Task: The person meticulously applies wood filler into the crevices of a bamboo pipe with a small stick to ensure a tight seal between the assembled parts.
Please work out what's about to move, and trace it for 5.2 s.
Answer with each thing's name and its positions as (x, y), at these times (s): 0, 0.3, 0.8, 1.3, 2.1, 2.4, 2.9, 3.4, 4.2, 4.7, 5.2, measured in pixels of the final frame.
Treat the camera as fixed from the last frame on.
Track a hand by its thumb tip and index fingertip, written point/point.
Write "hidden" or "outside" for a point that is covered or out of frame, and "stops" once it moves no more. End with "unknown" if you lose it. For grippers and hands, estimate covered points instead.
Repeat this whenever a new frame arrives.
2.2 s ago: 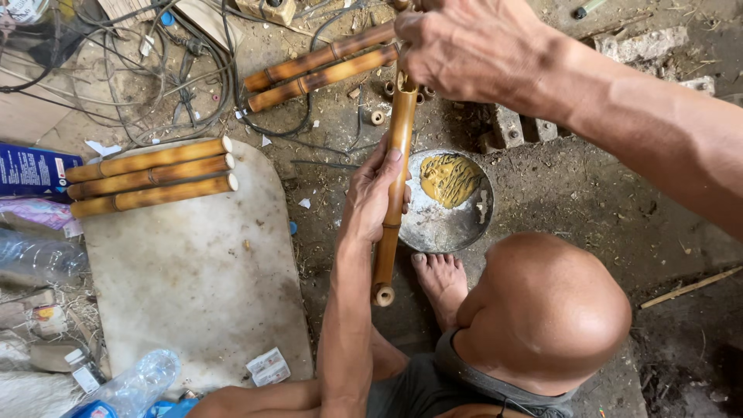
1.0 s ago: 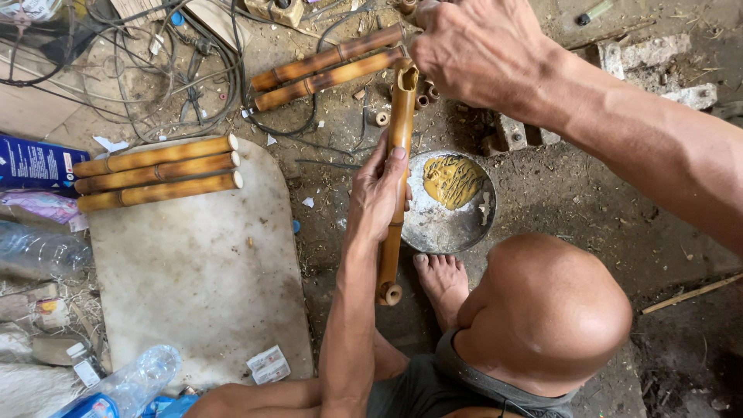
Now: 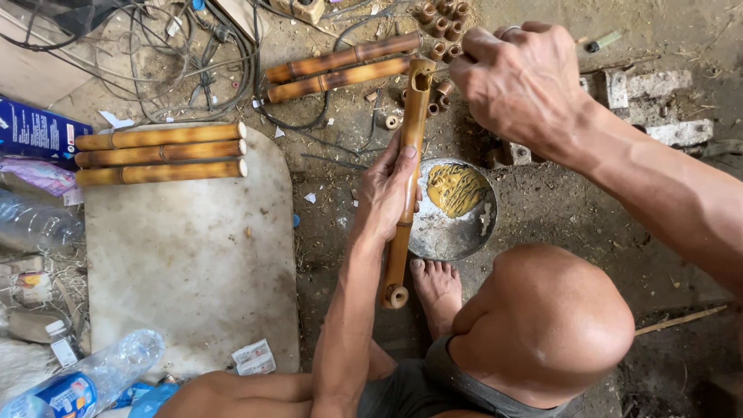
long bamboo pipe with side holes: (406, 186) (408, 186) (407, 185) (406, 185) (407, 182) (402, 180) (391, 175) (383, 173) (409, 177) (410, 172) (411, 170)
thin wooden applicator stick: (443, 69) (441, 62) (446, 65) (446, 67) (452, 68) (455, 71) (468, 146) (478, 205) stops
short bamboo connector peg: (392, 122) (392, 122) (392, 122) (392, 122) (392, 122) (392, 122) (392, 122) (392, 122) (425, 80) stops
left hand: (412, 152)/(400, 126) (411, 153)/(396, 129) (410, 153)/(397, 129) (408, 152)/(395, 128) (406, 151)/(404, 128) (399, 150)/(402, 133) (384, 141)/(393, 139) (375, 144)/(381, 138) (410, 151)/(399, 128) (414, 152)/(395, 125) (415, 156)/(399, 128)
right hand: (462, 55)/(500, 79) (467, 42)/(496, 66) (503, 50)/(504, 80) (501, 54)/(508, 79) (479, 57)/(474, 71) (488, 69)/(477, 74) (473, 189)/(479, 193) (420, 139)/(416, 126) (435, 84)/(430, 71) (439, 88)/(433, 68) (431, 93)/(434, 73)

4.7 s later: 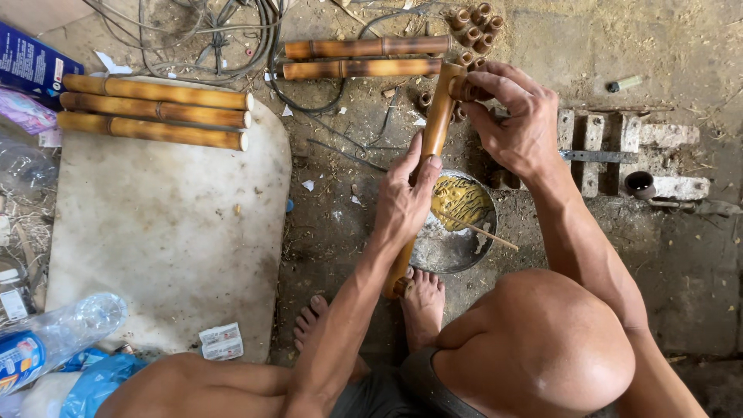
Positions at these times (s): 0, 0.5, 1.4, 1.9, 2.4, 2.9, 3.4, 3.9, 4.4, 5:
long bamboo pipe with side holes: (423, 180) (424, 178) (461, 158) (464, 160) (472, 186) (464, 191) (446, 212) (463, 205) (447, 211) (445, 192)
short bamboo connector peg: (463, 88) (463, 88) (516, 113) (531, 119) (543, 146) (512, 152) (480, 136) (485, 226) (512, 213) (508, 167)
left hand: (432, 160)/(415, 129) (433, 165)/(418, 133) (453, 177)/(453, 130) (461, 180)/(451, 139) (468, 201)/(459, 186) (464, 206)/(448, 193) (477, 216)/(472, 208) (482, 247)/(470, 199) (499, 238)/(453, 203) (480, 185)/(458, 180)
right hand: (471, 100)/(469, 79) (463, 104)/(470, 84) (516, 127)/(496, 74) (532, 128)/(506, 74) (604, 64)/(534, 113) (550, 79)/(505, 121) (530, 103)/(471, 93) (473, 253)/(461, 169) (495, 244)/(494, 177) (600, 116)/(485, 111)

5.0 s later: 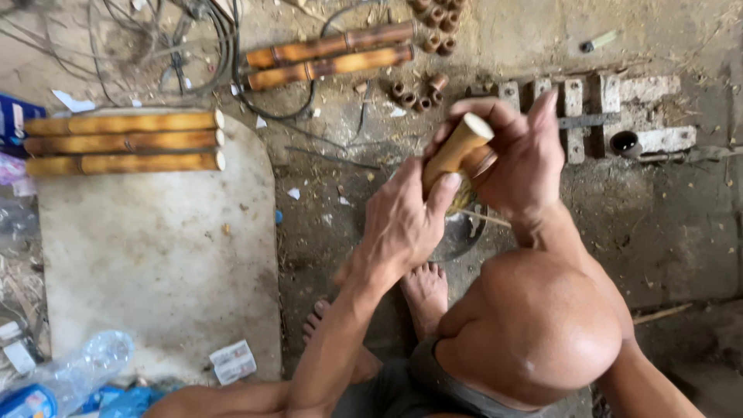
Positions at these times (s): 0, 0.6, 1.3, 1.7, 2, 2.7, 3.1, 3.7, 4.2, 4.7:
long bamboo pipe with side holes: (423, 193) (417, 229) (416, 227) (434, 204) (436, 199) (456, 125) (461, 91) (454, 91) (453, 125) (415, 135)
short bamboo connector peg: (481, 160) (486, 186) (484, 186) (485, 176) (481, 168) (456, 75) (442, 22) (431, 44) (448, 16) (450, 113)
left hand: (456, 182)/(436, 176) (474, 201)/(439, 203) (475, 200)/(440, 210) (479, 201)/(441, 190) (478, 196)/(441, 166) (430, 163)/(481, 179) (466, 112)/(502, 131) (453, 107)/(492, 121) (456, 152)/(477, 164) (434, 145)/(434, 163)
right hand: (564, 97)/(450, 105) (536, 186)/(465, 179) (499, 142)/(494, 179) (540, 112)/(469, 123) (551, 130)/(457, 133) (479, 23)/(473, 8) (435, 32)/(429, 44) (429, 46)/(442, 54) (460, 18)/(434, 30) (501, 46)/(425, 84)

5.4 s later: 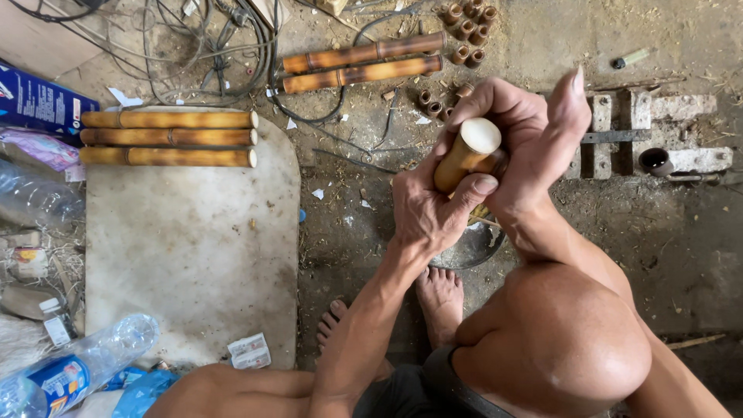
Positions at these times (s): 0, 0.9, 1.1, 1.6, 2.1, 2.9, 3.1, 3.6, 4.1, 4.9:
long bamboo pipe with side holes: (453, 170) (446, 175) (444, 175) (429, 220) (427, 230) (391, 203) (363, 208) (383, 205) (458, 154) (389, 155)
short bamboo connector peg: (495, 163) (480, 172) (468, 163) (444, 144) (432, 136) (479, 167) (457, 161) (455, 159) (529, 45) (348, 59)
left hand: (486, 181)/(456, 125) (472, 189)/(456, 142) (472, 190)/(458, 167) (397, 153)/(449, 192) (410, 140)/(456, 188) (470, 185)/(426, 158) (466, 186)/(396, 163) (454, 188)/(409, 172) (424, 197)/(431, 152) (358, 105)/(383, 100)
right hand: (573, 74)/(460, 126) (504, 92)/(464, 131) (499, 89)/(454, 135) (504, 80)/(432, 118) (429, 125)/(422, 134) (498, 171)/(456, 128) (485, 160)/(439, 111) (451, 167)/(435, 133) (551, 41)/(522, 44) (438, 219)/(411, 217)

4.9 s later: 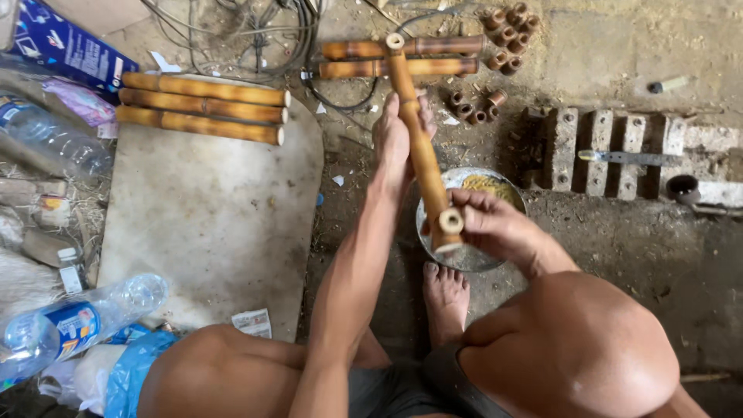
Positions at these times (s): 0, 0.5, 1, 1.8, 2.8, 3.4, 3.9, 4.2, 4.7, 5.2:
long bamboo pipe with side holes: (420, 145) (461, 130) (464, 137) (466, 218) (501, 171) (499, 173) (453, 187) (446, 175) (430, 208) (419, 209)
short bamboo connector peg: (395, 44) (442, 76) (447, 91) (481, 107) (473, 113) (475, 113) (504, 105) (498, 125) (473, 134) (457, 129)
left hand: (395, 93)/(420, 92) (449, 96)/(453, 95) (454, 103)/(455, 109) (471, 144)/(488, 161) (476, 125)/(498, 132) (474, 127)/(496, 136) (468, 148)/(476, 158) (474, 150)/(463, 164) (453, 148)/(460, 163) (441, 140)/(440, 159)
right hand: (464, 211)/(436, 207) (489, 161)/(456, 175) (491, 164)/(464, 179) (484, 88)/(484, 113) (488, 176)/(489, 122) (507, 179)/(495, 115) (508, 92)/(491, 118) (500, 119)/(485, 137) (463, 132)/(466, 152) (451, 127)/(445, 144)

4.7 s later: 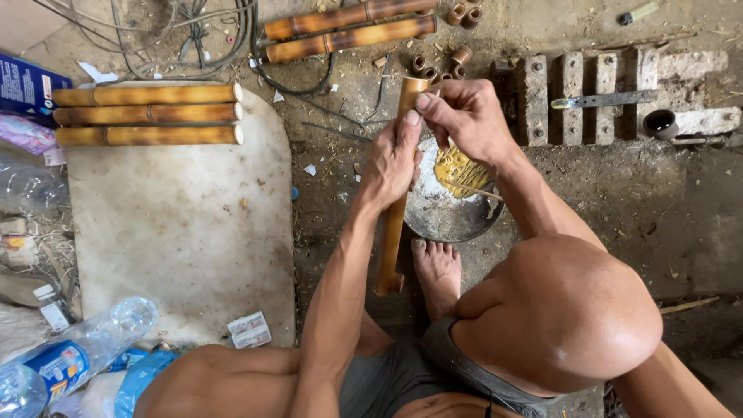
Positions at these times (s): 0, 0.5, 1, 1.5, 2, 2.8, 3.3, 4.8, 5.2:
long bamboo pipe with side holes: (398, 188) (390, 189) (342, 163) (345, 170) (354, 193) (360, 186) (388, 206) stops
thin wooden applicator stick: (478, 192) (478, 192) (478, 192) (478, 192) (478, 192) (467, 177) (473, 171) (473, 162) (466, 164)
short bamboo connector peg: (430, 102) (414, 99) (516, 87) (548, 81) (545, 84) stops
left hand: (410, 121)/(424, 135) (400, 113)/(406, 132) (357, 130)/(344, 138) (354, 129)/(344, 136) (341, 119)/(369, 144) (355, 125)/(382, 143) (399, 146)/(408, 160) stops
right hand: (419, 102)/(426, 123) (408, 97)/(405, 116) (506, 84)/(506, 103) (537, 84)/(555, 98) (519, 71)/(547, 97) (470, 187)/(474, 184) (491, 184)/(488, 196) (493, 176)/(490, 172) (483, 171)/(478, 178)

